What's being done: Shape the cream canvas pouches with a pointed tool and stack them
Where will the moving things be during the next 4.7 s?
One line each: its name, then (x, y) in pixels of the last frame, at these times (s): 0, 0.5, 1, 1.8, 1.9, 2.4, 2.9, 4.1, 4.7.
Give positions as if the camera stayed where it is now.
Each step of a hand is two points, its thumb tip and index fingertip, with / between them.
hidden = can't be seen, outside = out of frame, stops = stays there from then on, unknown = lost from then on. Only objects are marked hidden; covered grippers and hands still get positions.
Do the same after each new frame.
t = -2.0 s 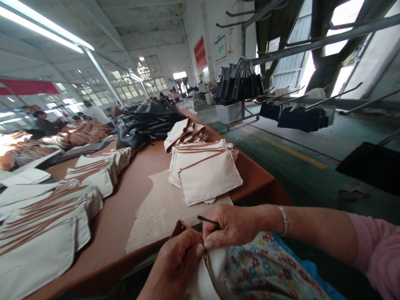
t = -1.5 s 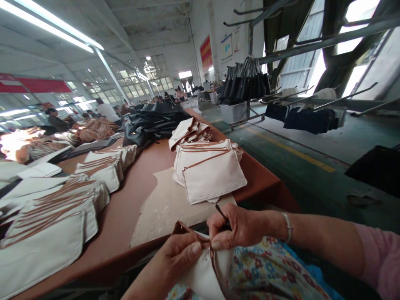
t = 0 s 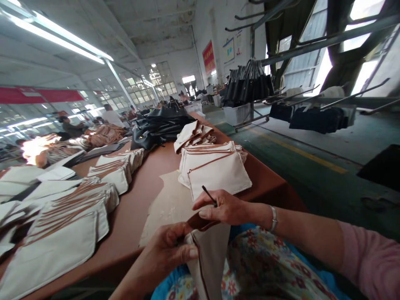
pointed tool with red handle: (211, 197) (216, 212) (214, 212) (219, 212) (219, 213) (223, 213) (227, 218) (225, 197) (247, 273)
cream canvas pouch with brown zipper: (209, 257) (215, 267) (217, 266) (215, 269) (216, 269) (222, 267) (224, 268) (217, 270) (216, 275)
left hand: (200, 253)/(197, 253) (210, 243)/(203, 256) (213, 241)/(210, 255) (209, 235)/(209, 247) (212, 235)/(209, 249) (219, 241)/(213, 256) (220, 241)/(209, 255) (210, 246)/(209, 254) (206, 251)/(203, 255)
right hand: (204, 221)/(197, 215) (210, 240)/(211, 238) (209, 248)/(212, 240) (219, 244)/(219, 250) (222, 245)/(222, 252) (217, 230)/(225, 242) (221, 244)/(228, 248) (222, 200)/(213, 212) (228, 259)/(243, 296)

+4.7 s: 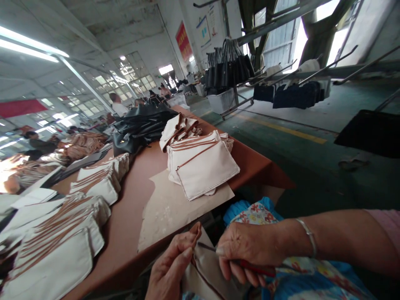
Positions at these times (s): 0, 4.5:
left hand: (193, 248)/(192, 252) (200, 171)/(200, 164)
right hand: (216, 251)/(231, 282) (215, 148)/(215, 143)

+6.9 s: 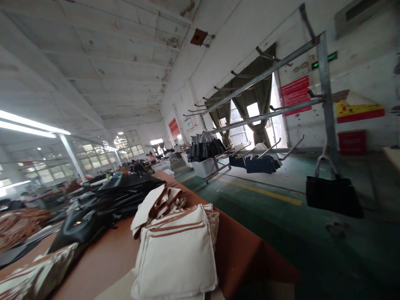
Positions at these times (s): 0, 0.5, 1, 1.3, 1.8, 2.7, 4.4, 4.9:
pointed tool with red handle: hidden hidden outside outside outside outside hidden (196, 291)

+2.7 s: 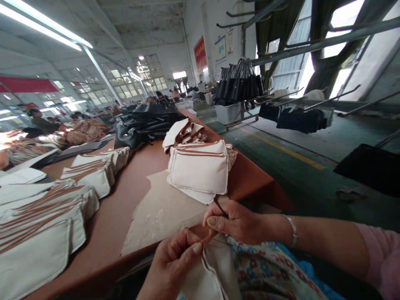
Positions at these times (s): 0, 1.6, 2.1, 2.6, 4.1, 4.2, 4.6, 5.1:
pointed tool with red handle: (221, 209) hidden (209, 190) (198, 205) (203, 232) (203, 236) (208, 245) (209, 230)
cream canvas pouch with brown zipper: (212, 270) hidden (211, 213) (198, 242) (203, 281) (203, 280) (211, 282) (215, 279)

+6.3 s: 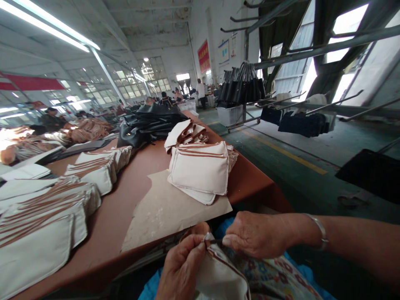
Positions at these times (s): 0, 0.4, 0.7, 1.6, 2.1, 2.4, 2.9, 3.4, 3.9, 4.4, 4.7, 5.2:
pointed tool with red handle: (219, 242) (223, 201) (209, 206) (204, 215) (214, 216) (213, 212) (210, 206) (210, 208) (210, 207) (210, 204) (210, 206) (217, 209)
cream canvas pouch with brown zipper: (220, 275) (218, 267) (204, 261) (207, 274) (206, 269) (206, 266) (205, 261) (203, 263) (208, 264) (213, 266) (216, 266) (212, 260)
left hand: (209, 241)/(211, 252) (211, 239)/(211, 252) (202, 228)/(202, 244) (182, 248)/(190, 255) (190, 237)/(188, 248) (189, 232)/(193, 222) (197, 235)/(195, 243) (197, 237)/(197, 246) (196, 235)/(194, 235) (199, 238)/(198, 245) (192, 242)/(198, 245) (168, 224)/(168, 228)
right hand: (231, 248)/(241, 254) (214, 218)/(216, 221) (208, 235)/(197, 228) (192, 246)/(197, 244) (205, 251)/(205, 247) (206, 245)/(204, 239) (202, 229)/(205, 234) (214, 236)/(205, 230) (210, 231)/(206, 234) (204, 229)/(206, 232) (204, 231)/(206, 232) (212, 230)/(212, 234)

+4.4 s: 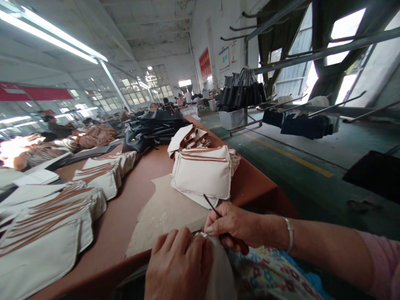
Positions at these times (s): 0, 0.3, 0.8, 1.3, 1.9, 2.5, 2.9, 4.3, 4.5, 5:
pointed tool with red handle: (214, 208) (214, 210) (221, 213) (219, 216) (217, 223) (218, 216) (212, 221) hidden (222, 245) (215, 252)
cream canvas pouch with brown zipper: (218, 271) (221, 270) (217, 265) (220, 273) (219, 277) (215, 272) (210, 274) (204, 290) (202, 297) outside
left hand: (204, 243)/(203, 249) (197, 246)/(203, 249) (174, 228)/(174, 232) (203, 253)/(208, 251) (194, 239)/(200, 249) (202, 245)/(204, 250) (204, 245)/(202, 257) (203, 254)/(199, 272) (205, 263)/(197, 282) (201, 269)/(194, 286)
right hand: (208, 233)/(210, 236) (208, 235)/(211, 236) (216, 234)/(216, 238) (213, 240)/(214, 242) (217, 260)/(213, 258) (212, 246)/(211, 245) (203, 264)/(210, 246) (211, 264)/(210, 266) (212, 261)/(205, 256) (209, 272)/(219, 266)

